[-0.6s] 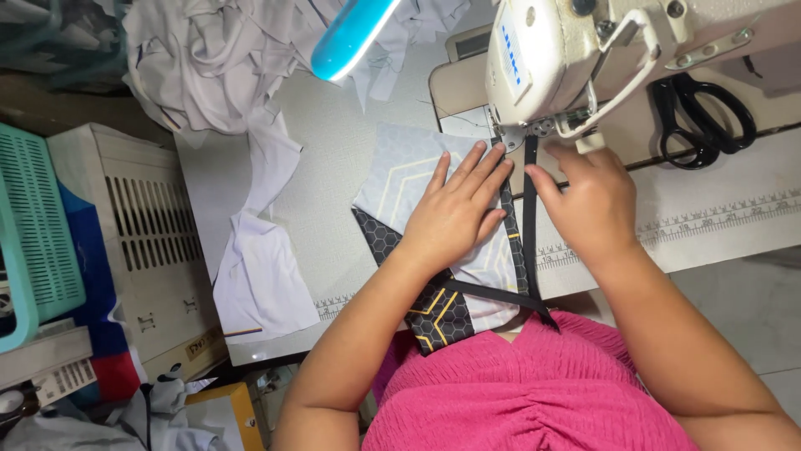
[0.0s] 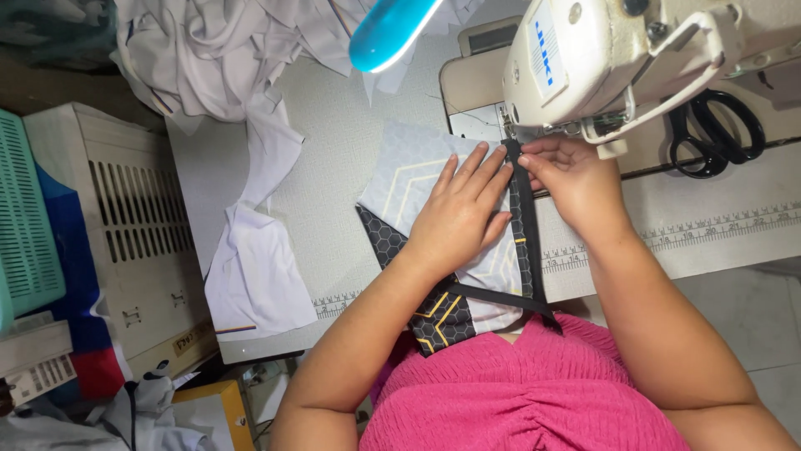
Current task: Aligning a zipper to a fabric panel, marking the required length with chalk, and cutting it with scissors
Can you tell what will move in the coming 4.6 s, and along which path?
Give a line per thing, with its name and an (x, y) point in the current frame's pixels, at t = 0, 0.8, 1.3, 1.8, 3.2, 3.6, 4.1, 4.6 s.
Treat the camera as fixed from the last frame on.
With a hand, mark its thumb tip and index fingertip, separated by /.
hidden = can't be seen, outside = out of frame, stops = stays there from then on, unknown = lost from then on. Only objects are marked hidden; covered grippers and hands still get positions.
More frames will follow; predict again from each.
black zipper strip: (531, 238) (531, 243) (533, 246) (548, 243) (532, 240) stops
left hand: (509, 214)/(512, 166) (503, 212)/(512, 165) (502, 212)/(512, 167) (494, 207)/(511, 163) (498, 204)/(508, 159) (497, 206)/(505, 149) (498, 204)/(511, 156) (498, 198)/(512, 153)
right hand: (525, 159)/(528, 150) (517, 154)/(520, 149) (522, 172)/(522, 156) (548, 212)/(541, 191) (529, 211)/(528, 195) (527, 215)/(522, 201) (529, 217)/(523, 204) (531, 221)/(524, 197)

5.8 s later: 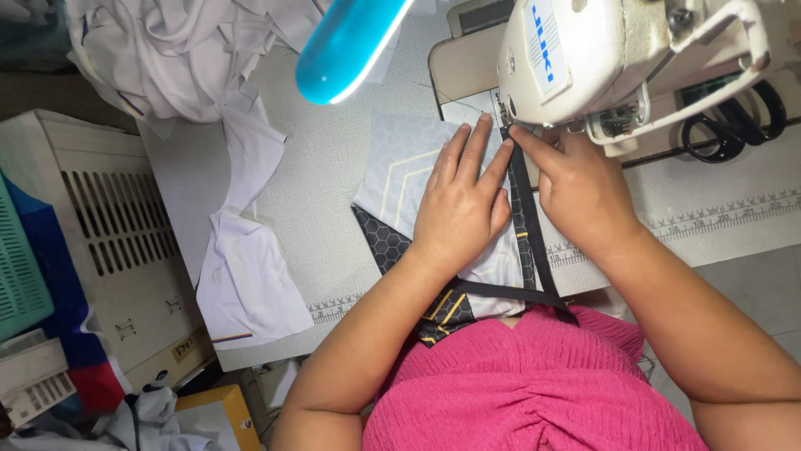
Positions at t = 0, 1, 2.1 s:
left hand: (505, 190)/(512, 141) (505, 182)/(510, 131) (513, 220)/(512, 156)
right hand: (550, 156)/(515, 131) (549, 149)/(511, 132) (559, 233)/(535, 222)

